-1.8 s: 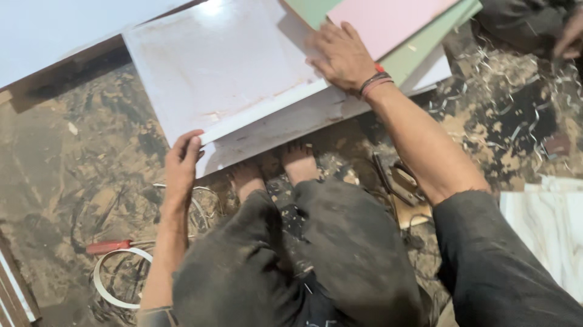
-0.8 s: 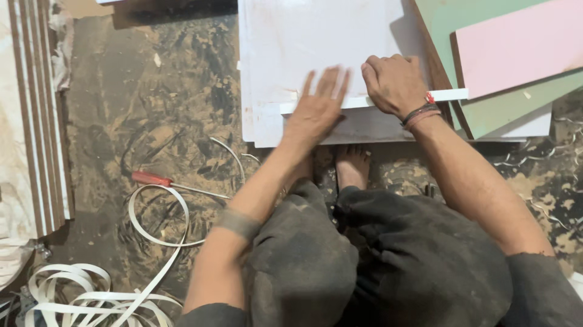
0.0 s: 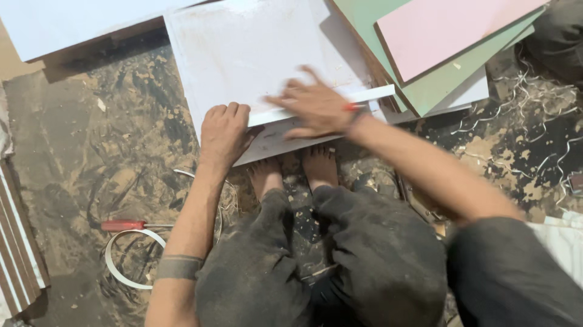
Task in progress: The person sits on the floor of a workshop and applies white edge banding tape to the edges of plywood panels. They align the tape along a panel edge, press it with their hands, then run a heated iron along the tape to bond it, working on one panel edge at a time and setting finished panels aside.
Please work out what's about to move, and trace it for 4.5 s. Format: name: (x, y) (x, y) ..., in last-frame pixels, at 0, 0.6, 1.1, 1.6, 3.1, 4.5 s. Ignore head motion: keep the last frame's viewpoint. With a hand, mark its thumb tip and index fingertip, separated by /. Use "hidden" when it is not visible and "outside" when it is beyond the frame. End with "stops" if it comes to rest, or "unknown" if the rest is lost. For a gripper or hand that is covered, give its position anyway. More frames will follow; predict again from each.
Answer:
pink laminated panel: (314, 111) (323, 108) (396, 173) outside outside outside
long white edge banding tape: (111, 263) (111, 263) hidden hidden hidden (145, 310)
left hand: (261, 131)/(245, 116) (257, 131)/(245, 114) (257, 158)/(242, 118) (253, 158)/(254, 125) (261, 171)/(262, 154) (200, 219)/(189, 213)
right hand: (285, 139)/(269, 95) (285, 131)/(262, 93) (418, 167)/(411, 153) (544, 182)/(565, 163) (465, 227)/(457, 213) unknown

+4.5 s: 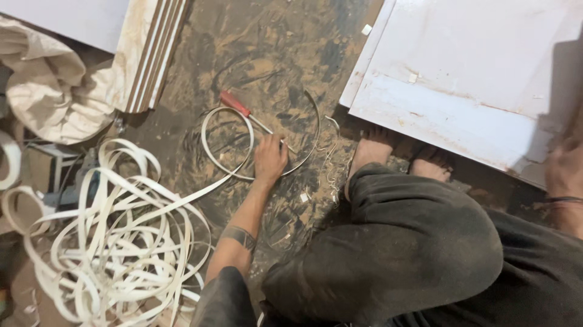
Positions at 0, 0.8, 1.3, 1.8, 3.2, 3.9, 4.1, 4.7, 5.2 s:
pink laminated panel: hidden outside (580, 137) (575, 135) outside outside outside (571, 129) (515, 114)
metal iron with black handle: (496, 274) (496, 274) (496, 274) (496, 274) (497, 269) outside outside outside outside
long white edge banding tape: (228, 176) (367, 190) outside outside hidden outside (582, 122) (563, 88) (436, 61)
left hand: (289, 142)/(284, 132) (377, 104)/(381, 77) (523, 91)/(548, 69) (524, 79)/(531, 57) outside outside outside (547, 84)/(557, 71) (513, 72)/(531, 28)

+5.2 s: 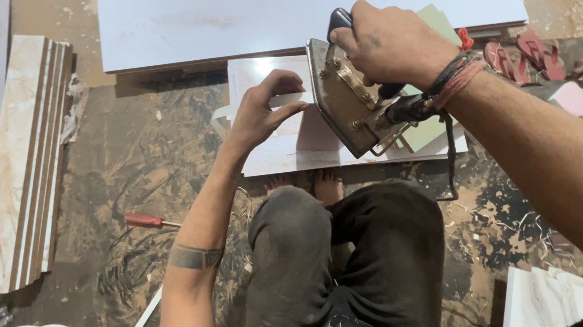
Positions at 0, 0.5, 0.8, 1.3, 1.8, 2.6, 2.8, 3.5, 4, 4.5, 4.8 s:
pink laminated panel: (315, 125) (317, 127) (318, 128) (320, 130) (322, 130) (330, 122) (340, 128) (292, 104) (338, 111) (347, 115) (345, 114)
metal iron with black handle: (352, 94) (355, 91) (356, 90) (352, 91) (351, 96) (406, 98) (470, 119) (461, 290) (448, 202) stops
long white edge banding tape: (218, 116) (219, 122) (220, 122) (211, 184) (211, 177) (222, 169) (230, 172) (225, 149) (250, 165) (269, 150) (267, 151)
left hand: (306, 106)/(298, 83) (311, 103)/(309, 87) (313, 104)/(310, 91) (319, 106)/(319, 94) (318, 105)/(317, 90) (315, 108)/(314, 88) (302, 110)/(310, 97) (234, 98)/(235, 102) (287, 103)/(292, 92) (315, 102)/(316, 94) (317, 99)/(318, 92)
right hand: (340, 32)/(361, 29) (352, 29)/(370, 30) (352, 30)/(367, 32) (356, 31)/(371, 30) (354, 42)/(369, 20) (385, 54)/(409, 35) (438, 83)/(455, 74) (443, 262)/(445, 266) (420, 187)/(433, 178) (376, 96)/(377, 89) (376, 96)/(380, 90)

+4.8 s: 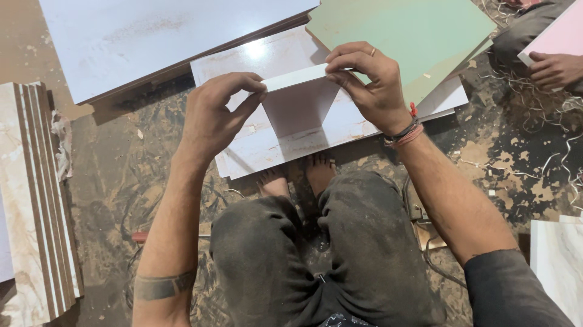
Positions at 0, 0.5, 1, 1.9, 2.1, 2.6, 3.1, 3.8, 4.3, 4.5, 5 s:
pink laminated panel: (298, 104) (298, 105) (299, 114) (286, 106) (294, 112) (297, 107) (299, 109) (298, 109) (298, 109) (297, 112) (303, 109)
long white edge banding tape: (221, 163) (214, 157) (206, 151) (206, 151) (204, 147) (198, 139) (189, 160) (178, 172) (183, 170) (182, 162) (171, 191)
left hand: (262, 96)/(261, 88) (313, 46)/(297, 25) (378, 44)/outside (408, 119)/(422, 59) (326, 102)/(304, 25) (304, 105)/(289, 44) (309, 102)/(292, 42) (311, 102)/(294, 53) (312, 100)/(293, 53) (306, 96)/(292, 41) (288, 114)/(281, 100)
right hand: (329, 76)/(331, 68) (315, 97)/(320, 77) (313, 97)/(316, 74) (327, 117)/(329, 94) (313, 104)/(316, 84) (338, 58)/(317, 70) (343, 67)/(334, 71) (335, 70)/(345, 70) (339, 74)/(339, 81) (328, 104)/(339, 112) (265, 70)/(274, 47)

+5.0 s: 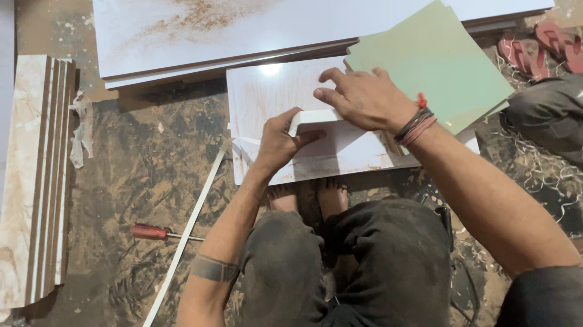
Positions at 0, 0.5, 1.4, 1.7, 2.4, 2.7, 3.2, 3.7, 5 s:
pink laminated panel: (339, 134) (345, 132) (318, 145) (310, 152) (331, 139) (340, 141) stops
metal iron with black handle: (442, 232) (442, 232) (442, 232) (442, 232) (442, 232) (442, 232) (428, 233) (435, 142) (390, 123)
long white edge banding tape: (205, 191) (208, 190) (264, 149) (193, 190) (220, 180) (227, 167) (227, 169) (217, 178) (211, 185)
left hand: (322, 136)/(317, 122) (332, 135)/(326, 117) (260, 156)/(256, 145) (258, 166)/(254, 158) (317, 147)/(316, 132) (325, 142)/(326, 136) (325, 144)/(324, 132) (327, 144)/(319, 135) (327, 143)/(317, 135)
right hand: (315, 93)/(323, 73) (333, 87)/(344, 78) (371, 136)/(376, 124) (360, 142)/(362, 128) (367, 136)/(371, 125) (408, 138)/(422, 122) (433, 213)/(431, 219) (450, 121)/(444, 134) (386, 97)/(400, 101)

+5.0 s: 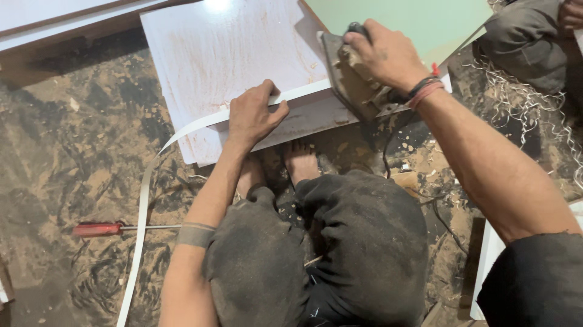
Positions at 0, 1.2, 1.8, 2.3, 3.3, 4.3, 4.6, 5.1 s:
pink laminated panel: (299, 100) (278, 107) (277, 106) (280, 101) (286, 100) (289, 97) (287, 97) (284, 101)
metal iron with black handle: (355, 77) (312, 91) (304, 93) (342, 81) (188, 134) (189, 134) (193, 131) (283, 100)
long white edge banding tape: (148, 177) (142, 188) (136, 193) (139, 193) (125, 245) (141, 256) stops
left hand: (286, 102)/(273, 94) (252, 113)/(247, 104) (216, 125)/(208, 117) (219, 123)/(212, 115) (209, 117)/(205, 120) (211, 114)/(210, 108) (207, 114)/(210, 108) (208, 114)/(209, 114)
right hand: (350, 36)/(366, 40) (312, 50)/(320, 45) (307, 51)/(317, 48) (351, 32)/(359, 37) (204, 81)/(226, 78) (201, 82)/(226, 82) (201, 83)/(226, 83) (289, 55)/(304, 54)

